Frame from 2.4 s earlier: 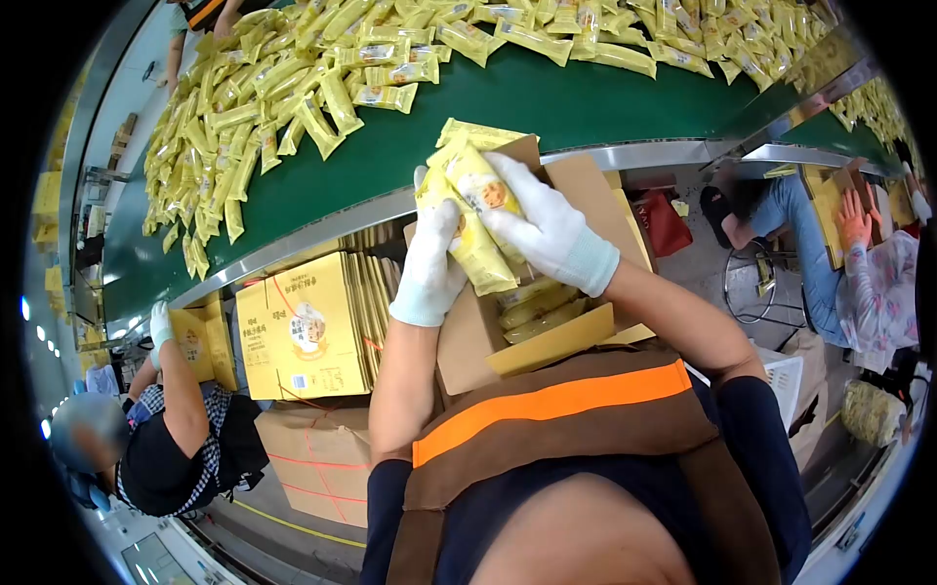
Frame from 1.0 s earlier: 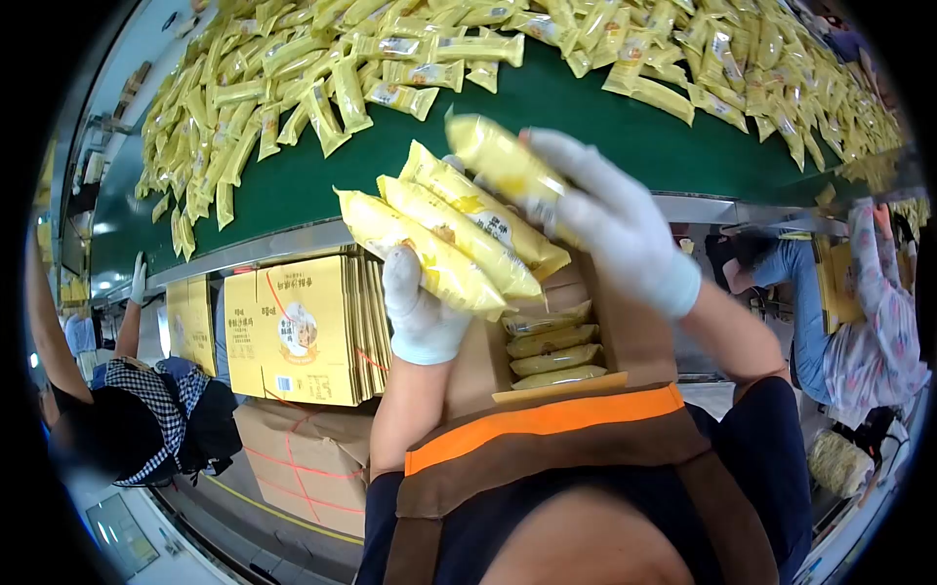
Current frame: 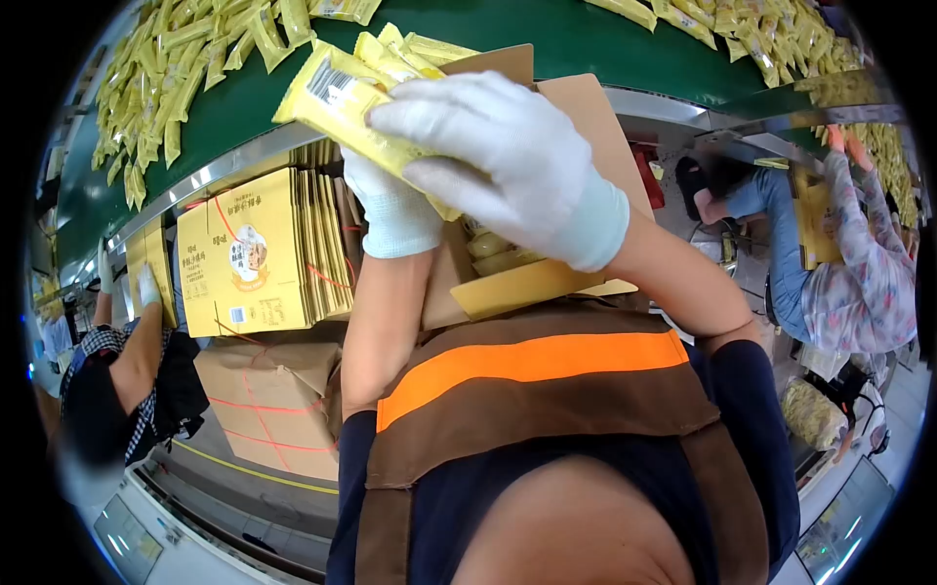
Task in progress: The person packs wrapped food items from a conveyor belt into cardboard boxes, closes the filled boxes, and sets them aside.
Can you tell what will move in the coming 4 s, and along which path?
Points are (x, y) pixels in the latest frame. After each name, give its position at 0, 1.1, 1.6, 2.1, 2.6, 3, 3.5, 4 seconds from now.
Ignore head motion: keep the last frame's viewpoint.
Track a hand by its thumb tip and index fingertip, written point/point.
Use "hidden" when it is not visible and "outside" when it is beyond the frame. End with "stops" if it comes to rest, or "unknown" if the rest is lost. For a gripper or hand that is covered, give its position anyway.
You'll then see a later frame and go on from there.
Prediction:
bunch of yellow snack packets: (392, 80) (588, 158) (557, 160) (559, 172) (575, 147) (622, 75) stops
bunch of yellow snack packets: (366, 120) (513, 264) (518, 256) (536, 259) (592, 240) (641, 122) stops
yellow snack packet: (442, 51) (442, 51) (442, 51) (442, 51) (442, 51) (442, 51) (468, 56) (535, 59)
left hand: (326, 122)/(380, 71) (555, 194)/(595, 126) (543, 199)/(560, 149) (526, 169)/(528, 149) (543, 176)/(566, 147) (439, 44)/(403, 10) (487, 86)/(465, 31) (510, 70)/(531, 42)
right hand: (414, 173)/(381, 124) (494, 233)/(484, 219) (514, 272)/(496, 255) (514, 267)/(501, 253) (547, 251)/(521, 242) outside (516, 5)/outside (565, 34)/(546, 7)

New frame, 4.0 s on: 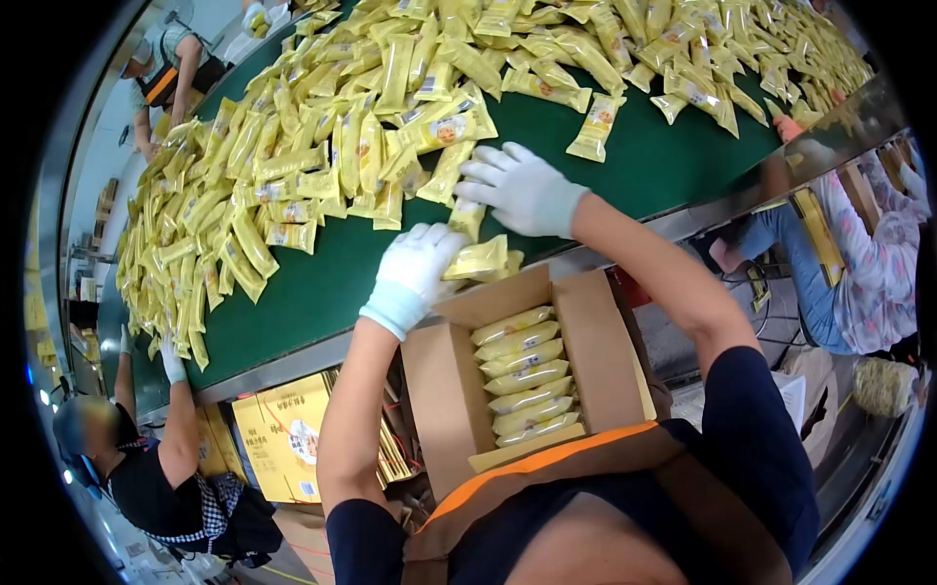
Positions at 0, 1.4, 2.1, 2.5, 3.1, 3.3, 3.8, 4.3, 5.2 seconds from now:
bunch of yellow snack packets: hidden (385, 262) (433, 199) (415, 265) (430, 264) (431, 231) (468, 196) (443, 208) (571, 341)
bunch of yellow snack packets: hidden (509, 150) (590, 171) (495, 228) (565, 151) (566, 161) (561, 158) (586, 161) (558, 430)
left hand: (452, 280)/(461, 244) (389, 290)/(362, 251) (457, 216)/(417, 186) (420, 306)/(402, 248) (442, 302)/(414, 233) (446, 266)/(399, 196) (478, 243)/(453, 168) (457, 245)/(406, 164) (567, 370)/(585, 291)
right hand: (496, 207)/(465, 188) (499, 169)/(509, 135) (599, 208)/(598, 146) (514, 252)/(477, 202) (589, 191)/(573, 131) (581, 200)/(567, 139) (576, 199)/(565, 138) (601, 195)/(566, 120) (581, 442)/(541, 416)

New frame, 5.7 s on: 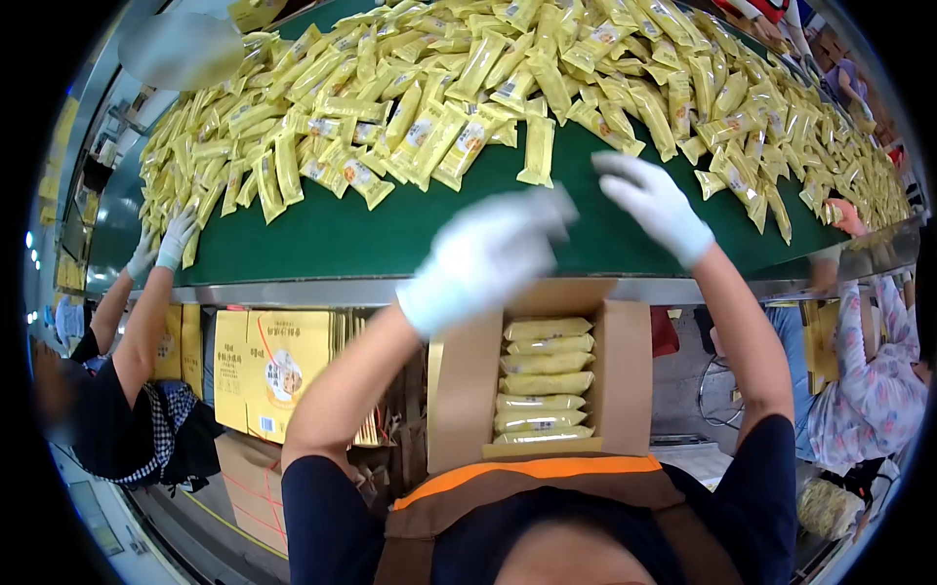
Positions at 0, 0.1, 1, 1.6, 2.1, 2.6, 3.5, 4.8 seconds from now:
yellow cardboard box: (543, 377) (543, 377) (543, 377) (543, 377) (543, 377) (543, 377) (512, 370) hidden
yellow cardboard box: hidden hidden hidden hidden hidden hidden (598, 497) (516, 383)
bunch of yellow snack packets: hidden hidden (436, 203) (431, 204) (469, 271) (579, 349) (543, 358) hidden
bunch of yellow snack packets: hidden hidden (453, 252) (585, 220) (517, 387) (530, 430) (496, 424) hidden
left hand: (538, 252)/(560, 215) (482, 136)/(453, 94) (433, 224)/(428, 193) (421, 231)/(422, 181) (467, 301)/(491, 249) (552, 378)/(577, 313) (420, 326)/(424, 298) (454, 367)/(423, 336)
right hand: (606, 187)/(593, 161) (561, 144)/(572, 119) (461, 257)/(471, 236) (589, 250)/(584, 200) (520, 419)/(510, 367) (546, 434)/(511, 426) (588, 459)/(583, 438) (609, 382)/(612, 355)

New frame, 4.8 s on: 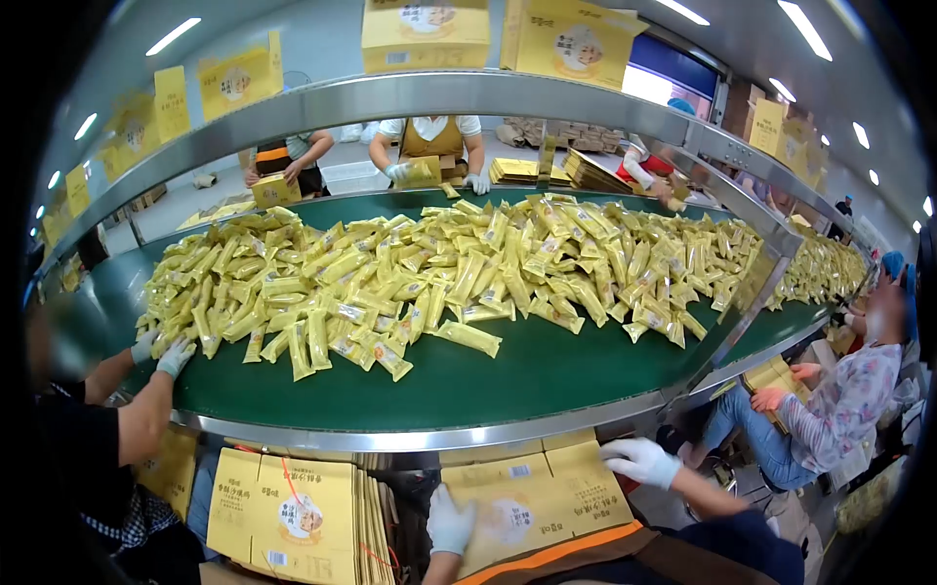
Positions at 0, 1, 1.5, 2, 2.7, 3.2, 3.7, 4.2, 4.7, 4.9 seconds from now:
yellow cardboard box: (534, 497) (571, 496) (590, 497) (626, 498) (587, 489) (563, 495) (552, 479) stops
left hand: (475, 503)/(442, 485) (478, 493)/(473, 471) (466, 502)/(487, 426) (598, 499)/(589, 442) (523, 505)/(514, 486) (525, 510)/(512, 465) (434, 444)/(413, 409) (414, 344)/(388, 325) (456, 377)/(438, 342) (464, 373)/(436, 342)
right hand: (606, 468)/(602, 455) (652, 456)/(652, 439) (603, 513)/(585, 510) (609, 506)/(594, 492) (609, 532)/(590, 515) (599, 502)/(595, 476) (634, 377)/(635, 361) (564, 297)/(578, 294) (579, 273)/(578, 258) (570, 260)/(595, 247)

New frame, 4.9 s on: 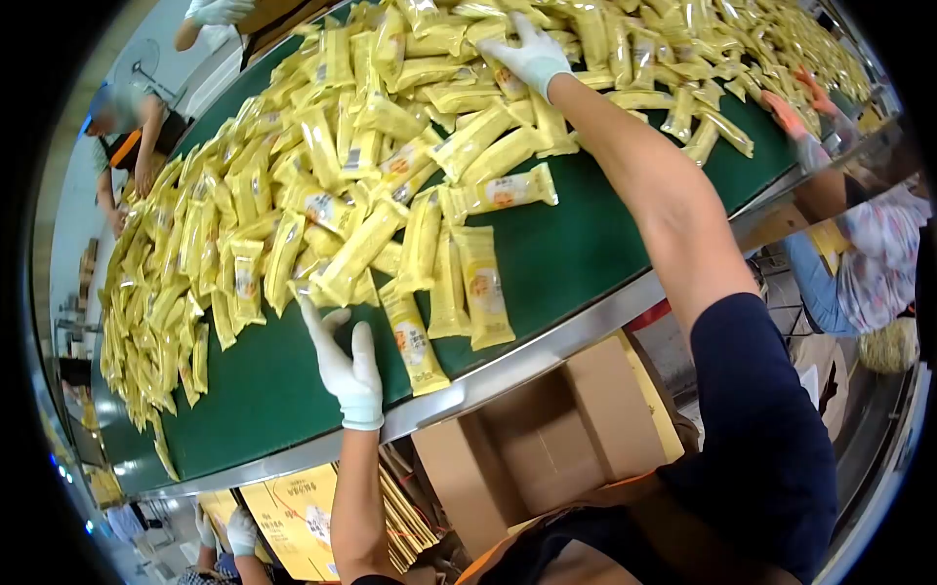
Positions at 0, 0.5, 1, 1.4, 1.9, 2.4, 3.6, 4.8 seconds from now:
bunch of yellow snack packets: (413, 341) (414, 339) (374, 322) (448, 276) (420, 319) (417, 328) (482, 287) (464, 288)
bunch of yellow snack packets: hidden hidden (491, 220) (503, 321) (571, 313) (584, 178) (607, 150) (550, 262)
left hand: (361, 326)/(303, 299) (450, 342)/(392, 287) (389, 353)/(348, 312) (455, 316)/(432, 253) (415, 350)/(412, 297) (412, 352)/(402, 311) (482, 341)/(474, 262) (489, 342)/(450, 254)
right hand: (480, 47)/(521, 15) (449, 203)/(431, 165) (506, 237)/(506, 207) (533, 318)/(511, 293) (591, 337)/(569, 292) (571, 147)/(568, 143) (594, 158)/(585, 147) (568, 298)/(549, 224)

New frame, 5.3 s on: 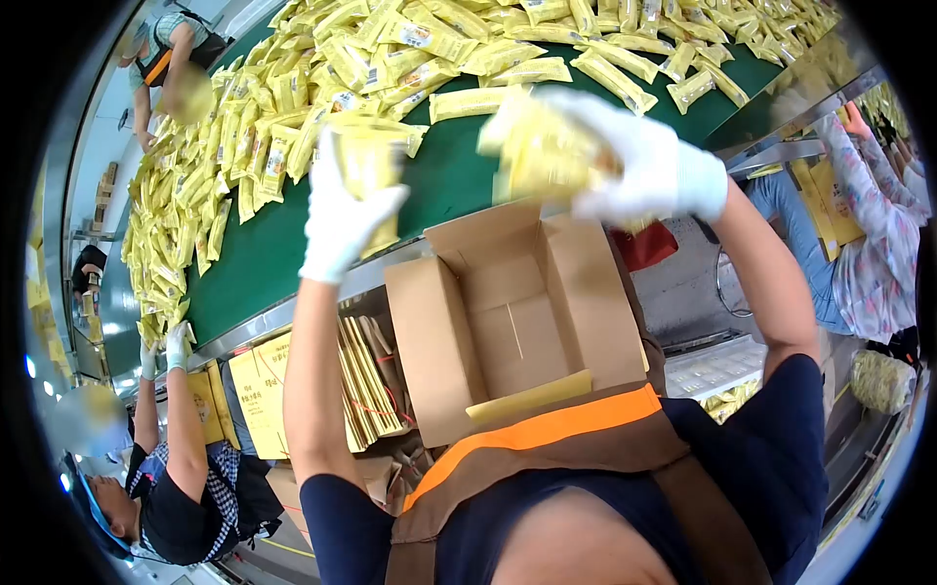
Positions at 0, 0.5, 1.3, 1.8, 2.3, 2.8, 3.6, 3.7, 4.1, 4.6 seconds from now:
bunch of yellow snack packets: (369, 175) (503, 297) (501, 285) stops
bunch of yellow snack packets: (549, 154) (491, 371) (519, 354) stops
bunch of yellow snack packets: hidden hidden hidden (332, 186) (339, 190) (337, 209) (348, 194) (352, 196) (367, 209) (431, 162)
bunch of yellow snack packets: hidden hidden hidden (475, 155) (486, 185) (385, 176) (443, 123) (458, 131) (532, 163) (524, 135)
left hand: (395, 189)/(325, 127) (494, 336)/(515, 262) (497, 254)/(523, 216) (426, 206)/(419, 175) (357, 210)/(330, 177) (384, 219)/(340, 183) (355, 213)/(328, 182) (358, 218)/(330, 188) (380, 235)/(352, 187) (429, 203)/(422, 141)
right hand: (566, 207)/(528, 121) (493, 384)/(474, 370) (477, 60)/(476, 46) (454, 117)/(447, 74) (509, 191)/(486, 165) (383, 176)/(398, 161) (449, 155)/(455, 107) (468, 161)/(469, 118) (548, 197)/(530, 129) (521, 170)/(530, 132)

